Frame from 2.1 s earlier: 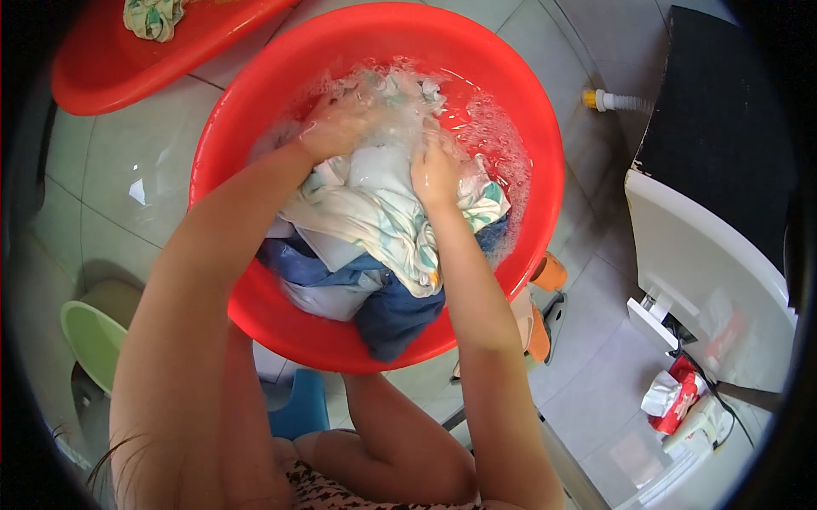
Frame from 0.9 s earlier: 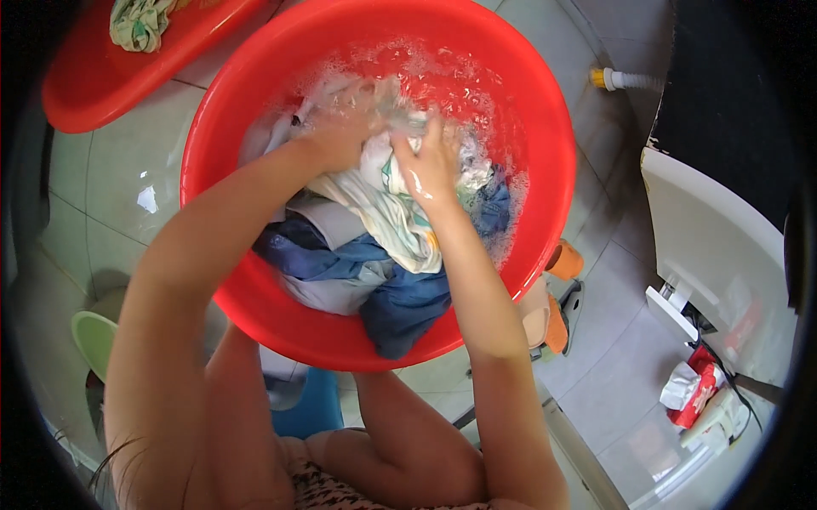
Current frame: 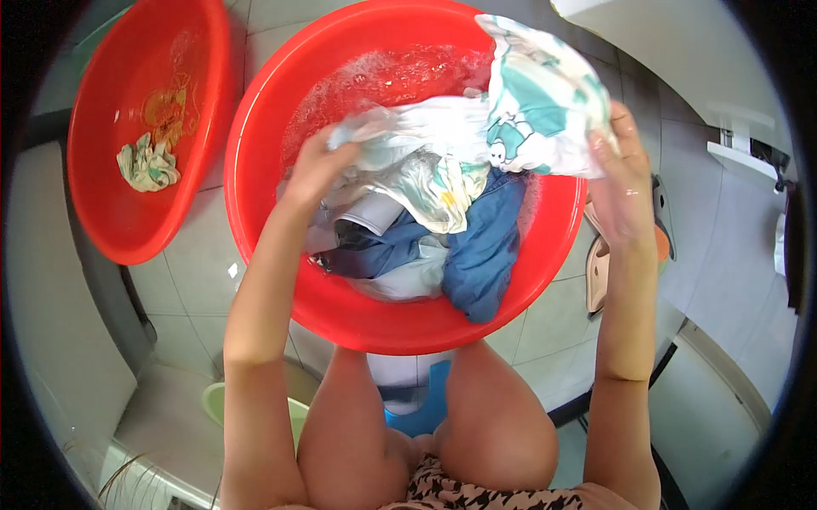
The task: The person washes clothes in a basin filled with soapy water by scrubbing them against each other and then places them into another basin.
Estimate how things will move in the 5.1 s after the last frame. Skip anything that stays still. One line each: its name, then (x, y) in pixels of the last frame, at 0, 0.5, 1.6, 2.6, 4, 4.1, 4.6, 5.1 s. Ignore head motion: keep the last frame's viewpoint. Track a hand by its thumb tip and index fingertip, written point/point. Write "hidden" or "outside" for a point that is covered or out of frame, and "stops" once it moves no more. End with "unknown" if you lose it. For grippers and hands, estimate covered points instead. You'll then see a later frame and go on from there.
white garment with green print: (466, 134) (408, 171) (411, 142) (398, 182) (390, 172) (391, 165) stops
left hand: (357, 149)/(359, 131) (368, 155)/(365, 112) (359, 125)/(361, 92) (406, 156)/(396, 156) (395, 130)/(392, 122) (384, 116)/(379, 109) (374, 143)/(370, 132) (365, 158)/(362, 139)
right hand: (588, 129)/(579, 107) (400, 145)/(409, 102) (461, 118)/(476, 81) (405, 121)/(398, 126) (394, 102)/(386, 93) (401, 103)/(392, 97) (399, 132)/(415, 92) (409, 143)/(404, 121)

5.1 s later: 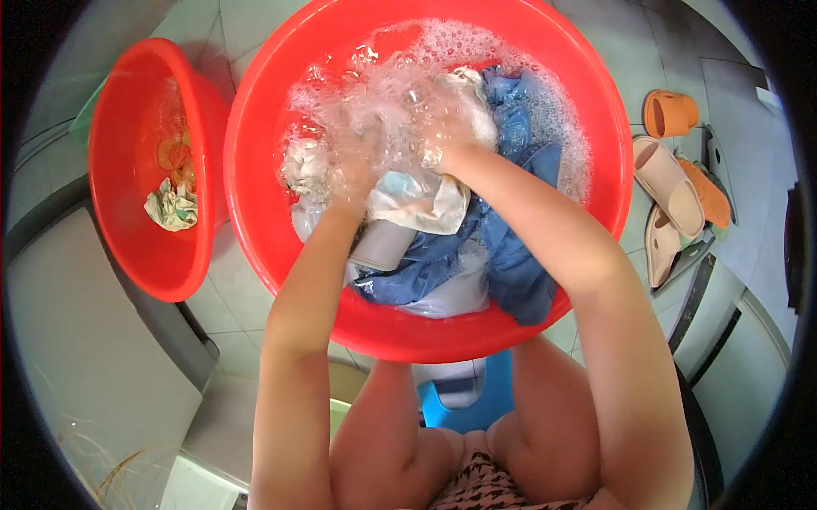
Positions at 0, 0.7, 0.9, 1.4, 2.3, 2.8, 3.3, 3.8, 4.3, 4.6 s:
white garment with green print: (402, 159) (398, 145) (395, 155) (383, 161) (388, 153) (396, 168) (425, 231) (401, 162) (385, 167) (400, 178)
left hand: (376, 157)/(369, 136) (332, 128)/(313, 95) (364, 139)/(353, 110) (392, 132)/(381, 105) (363, 135)/(347, 102) (396, 140)/(383, 129) (384, 337)/(392, 308) (359, 149)/(346, 110) (365, 146)/(355, 136) (413, 144)/(399, 136)
right hand: (419, 132)/(408, 109) (437, 97)/(431, 59) (402, 122)/(404, 92) (384, 84)/(371, 86) (386, 119)/(398, 95) (374, 101)/(364, 103) (468, 282)/(442, 254) (403, 131)/(404, 90) (370, 110)/(394, 87) (371, 114)/(368, 98)

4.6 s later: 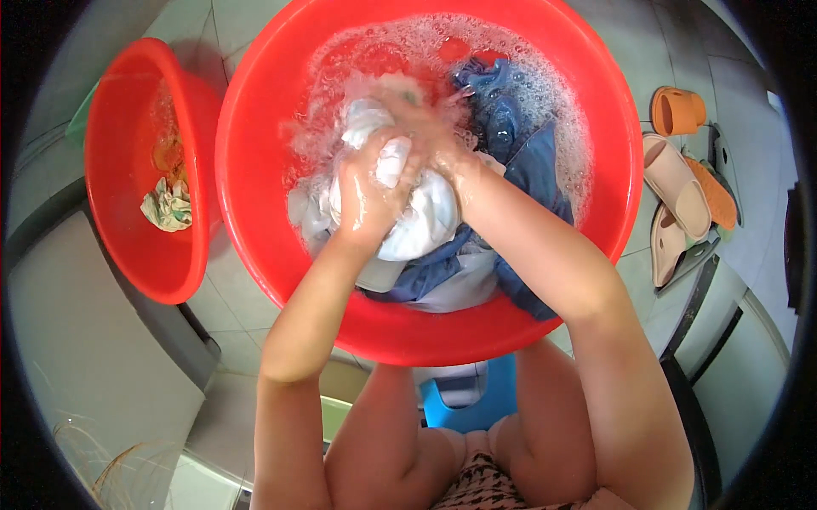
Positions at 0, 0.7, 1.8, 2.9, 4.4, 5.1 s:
white garment with green print: (402, 178) (400, 166) (398, 158) (392, 156) (396, 117) (388, 130)
left hand: (415, 144)/(401, 135) (375, 145)/(355, 120) (370, 139)/(363, 106) (370, 133)/(371, 110) (406, 185)/(385, 157) (363, 129)/(374, 109)
right hand: (372, 112)/(368, 96) (397, 126)/(408, 86) (418, 115)/(398, 83) (405, 115)/(417, 83) (450, 148)/(438, 137) (407, 108)/(403, 70)

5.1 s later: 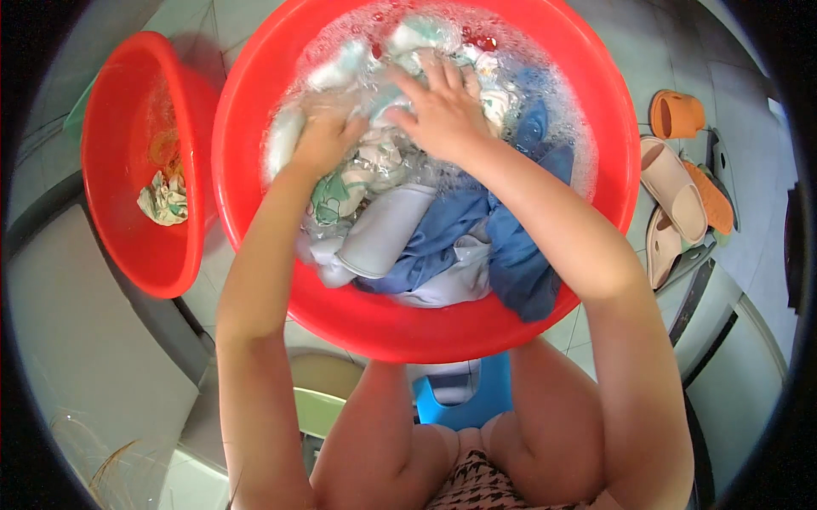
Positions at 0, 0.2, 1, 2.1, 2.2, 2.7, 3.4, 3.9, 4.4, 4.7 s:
white garment with green print: (383, 127) (377, 121) (390, 121) (375, 110) (380, 105) (405, 109) (408, 167) (421, 164) (446, 265) (418, 220)
left hand: (358, 126)/(369, 107) (360, 138)/(364, 115) (314, 139)/(310, 98) (296, 117)/(307, 96) (333, 116)/(333, 93) (397, 142)/(388, 123) (421, 222)/(325, 165) (305, 128)/(318, 114) (513, 432)/(535, 417) (336, 162)/(352, 139)
right hand: (402, 105)/(399, 68) (392, 116)/(395, 86) (453, 90)/(439, 46) (446, 54)/(441, 56) (423, 68)/(421, 58) (409, 133)/(414, 109) unknown

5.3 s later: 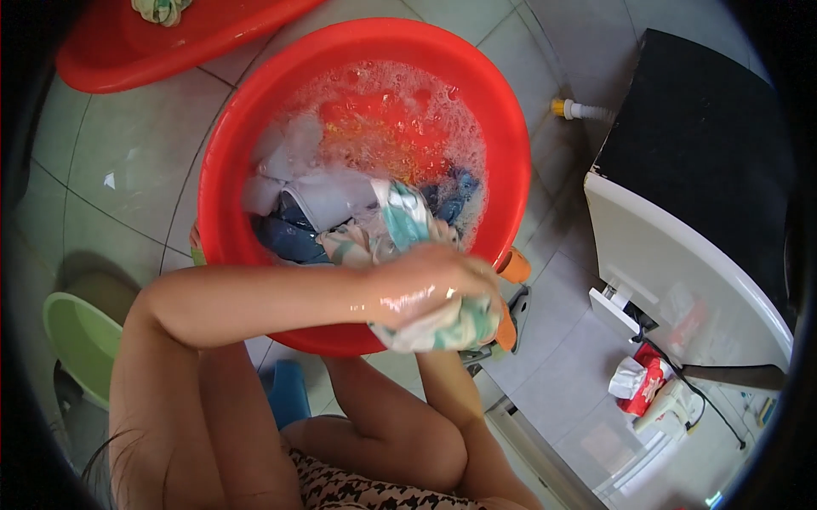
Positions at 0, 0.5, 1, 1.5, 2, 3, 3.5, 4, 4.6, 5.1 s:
white garment with green print: (415, 261) (451, 262) (414, 335) (362, 349) (326, 263) outside stops
pale grey garment: (323, 277) (323, 277) (323, 277) (323, 277) (323, 277) (323, 277) (323, 277) (328, 219) (331, 157) (366, 163)
blue garment with white collar: (300, 236) (300, 236) (300, 236) (300, 236) (300, 236) (300, 236) (409, 251) (388, 259) stops
left hand: (466, 310)/(492, 309) (435, 220)/(441, 221) (421, 296)/(430, 312) (365, 328)/(371, 325) (256, 283)/(284, 224) (185, 116)/(211, 61) (338, 214)/(339, 171) (382, 161)/(394, 144) (334, 163)/(345, 123) (335, 111)/(339, 98)
right hand: (451, 245)/(410, 220) (514, 296)/(509, 255) (402, 366)/(414, 338) (358, 380)/(354, 336) (402, 232)/(357, 223) (288, 155)/(289, 119) (376, 186)/(408, 170) (407, 224)/(411, 231) (370, 177)/(400, 146) (427, 230)/(435, 217)

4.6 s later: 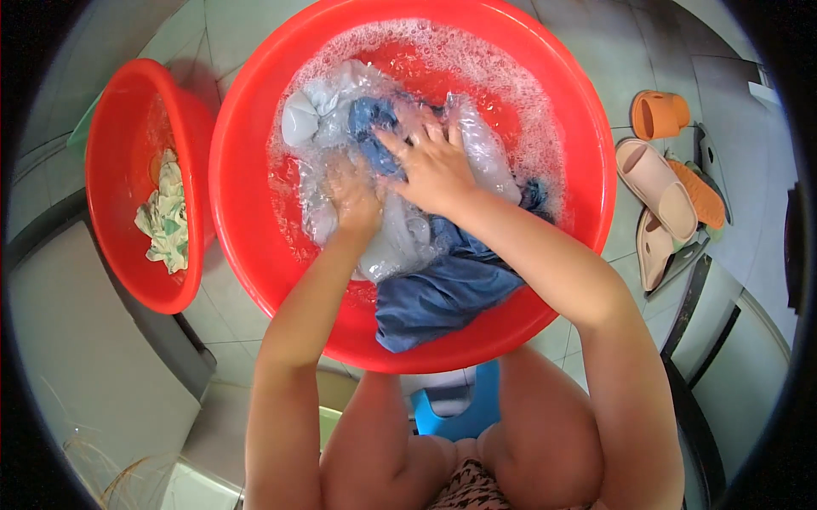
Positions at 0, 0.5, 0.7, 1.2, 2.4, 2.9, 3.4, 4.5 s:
pale grey garment: (364, 185) (366, 176) (355, 170) (363, 167) (391, 184) (375, 190) (390, 179) (382, 173)
left hand: (383, 179)/(354, 147) (307, 169)/(307, 152) (317, 184)/(297, 167) (349, 161)/(336, 141) (382, 182)/(372, 159) (315, 143)/(310, 140) (351, 153)/(357, 123) (391, 156)/(381, 133)
right hand: (395, 176)/(386, 127) (508, 166)/(513, 141) (477, 173)/(493, 115) (390, 148)/(396, 109) (404, 141)/(408, 104) (389, 145)/(407, 105) (386, 122)/(372, 133) (372, 111)/(370, 115)

